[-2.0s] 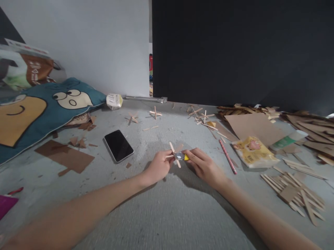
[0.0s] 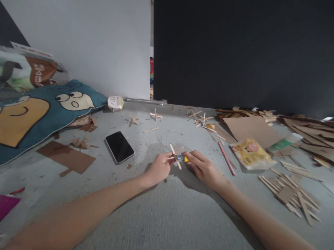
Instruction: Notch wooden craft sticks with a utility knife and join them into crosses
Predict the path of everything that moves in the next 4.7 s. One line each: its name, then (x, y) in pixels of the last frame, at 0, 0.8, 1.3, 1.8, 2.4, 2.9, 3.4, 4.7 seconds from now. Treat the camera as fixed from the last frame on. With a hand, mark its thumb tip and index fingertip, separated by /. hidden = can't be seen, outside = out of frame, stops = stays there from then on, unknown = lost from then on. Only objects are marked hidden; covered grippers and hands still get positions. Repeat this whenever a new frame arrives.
left hand: (176, 163)/(184, 163) (176, 162)/(183, 163) (176, 162)/(184, 159) (176, 160)/(184, 159) (177, 157)/(176, 162) (178, 156)/(175, 163) (178, 153)/(176, 163) (180, 157)/(178, 164)

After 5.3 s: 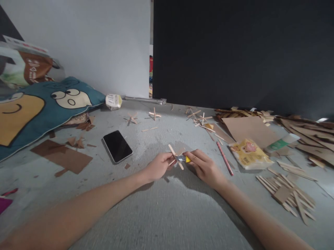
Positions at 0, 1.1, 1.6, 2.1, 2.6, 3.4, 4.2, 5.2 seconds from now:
yellow utility knife: (188, 160) (188, 160) (188, 160) (188, 159) (187, 159) (192, 161) (187, 168) (183, 165)
left hand: (178, 159)/(171, 165) (177, 161)/(172, 166) (178, 162)/(175, 166) (175, 159)/(171, 163) (175, 160)/(172, 163) (179, 159)/(174, 166) (180, 159)/(183, 164) unknown
right hand: (191, 161)/(180, 153) (191, 162)/(181, 154) (190, 162)/(181, 154) (190, 161)/(181, 153) (190, 161)/(180, 153) (195, 163)/(185, 155) (188, 169)/(177, 157) (187, 168)/(175, 157)

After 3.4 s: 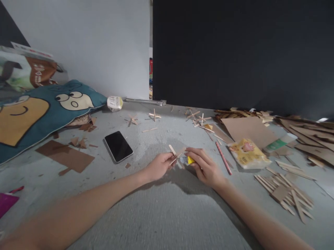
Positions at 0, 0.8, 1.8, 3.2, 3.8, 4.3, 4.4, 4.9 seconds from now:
yellow utility knife: (190, 160) (185, 167) (182, 164) (201, 157) (192, 157) (186, 158) stops
wooden craft stick cross: (176, 157) (177, 155) (176, 156) hidden (165, 151) stops
left hand: (178, 159)/(173, 165) (179, 159)/(182, 163) unknown
right hand: (193, 163)/(183, 154) (187, 168)/(176, 156) (186, 167)/(174, 156) (188, 151)/(196, 162) (189, 159)/(184, 154) (188, 159)/(178, 153) stops

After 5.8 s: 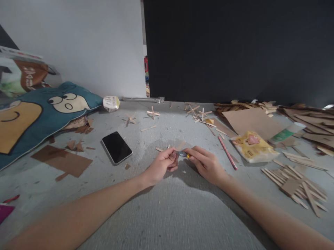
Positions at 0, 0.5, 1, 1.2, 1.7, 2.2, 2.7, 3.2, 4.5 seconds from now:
yellow utility knife: (188, 157) (189, 157) (190, 157) (198, 154) (189, 155) (209, 172) (199, 177) (199, 178) (197, 178)
single wooden craft stick: (178, 149) (178, 149) (178, 149) (181, 152) (183, 172) (187, 169) stops
left hand: (179, 152)/(175, 161) (179, 153)/(176, 161) (178, 151)/(174, 161) (181, 155)/(179, 165) (179, 165)/(179, 170) (187, 177)/(193, 166) (187, 178)/(193, 167) (187, 178)/(193, 167) (188, 185)/(192, 169)
right hand: (191, 156)/(180, 152) (191, 157)/(180, 153) (193, 156)/(183, 153) (189, 156)/(187, 150) (184, 155)/(185, 153) (207, 174)/(202, 169) (206, 186)/(196, 174) (205, 184)/(196, 173) (208, 187)/(196, 174)

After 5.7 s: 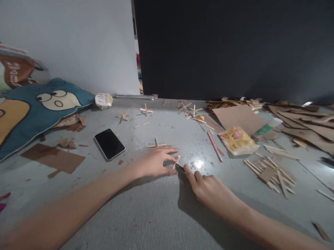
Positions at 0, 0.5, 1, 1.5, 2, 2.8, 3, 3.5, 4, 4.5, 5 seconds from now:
yellow utility knife: (183, 170) (183, 169) (182, 171) (194, 169) (188, 159) (187, 158) (186, 157) (181, 162) (183, 158) (202, 160) (202, 160)
wooden craft stick cross: (157, 144) (157, 144) (157, 144) (157, 144) (157, 144) (157, 144) (157, 144) (157, 144) (157, 144) (154, 146) (169, 135)
single wooden craft stick: (175, 163) (176, 163) (176, 163) (173, 162) (172, 145) (173, 147) (166, 143) (169, 145) (154, 134) (137, 128) (157, 139)
left hand: (178, 175)/(181, 164) (178, 175)/(181, 164) (179, 174)/(173, 163) (163, 169)/(165, 168) (174, 151)/(174, 162) (173, 154)/(174, 161) (168, 148)/(169, 156) (170, 148)/(170, 157) (159, 135)/(157, 144) (142, 126)/(142, 139) (157, 141)/(162, 144)
right hand: (201, 181)/(185, 167) (202, 185)/(185, 167) (200, 183)/(184, 168) (192, 168)/(186, 159) (188, 159)/(181, 149) (186, 160)/(180, 150) (186, 159)/(181, 149) (180, 165)/(175, 155) (183, 161)/(179, 153) (161, 150)/(162, 149) (170, 138)/(168, 140)

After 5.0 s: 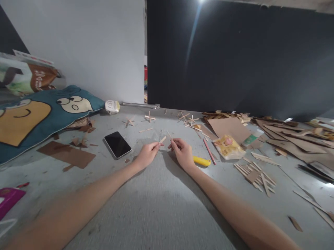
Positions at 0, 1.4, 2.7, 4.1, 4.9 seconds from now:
wooden craft stick cross: (171, 140) (164, 146) (165, 147) (166, 146) (164, 149)
single wooden craft stick: (161, 142) (163, 145) (165, 146) (167, 144) (167, 147)
left hand: (161, 143)/(164, 147) (163, 147)/(161, 153) (166, 149)/(164, 155) (166, 147)/(166, 152) (165, 152)/(162, 147)
right hand: (172, 142)/(170, 144) (168, 150)/(162, 147) (168, 147)/(166, 150) (168, 147)/(166, 151) (166, 149)/(165, 154)

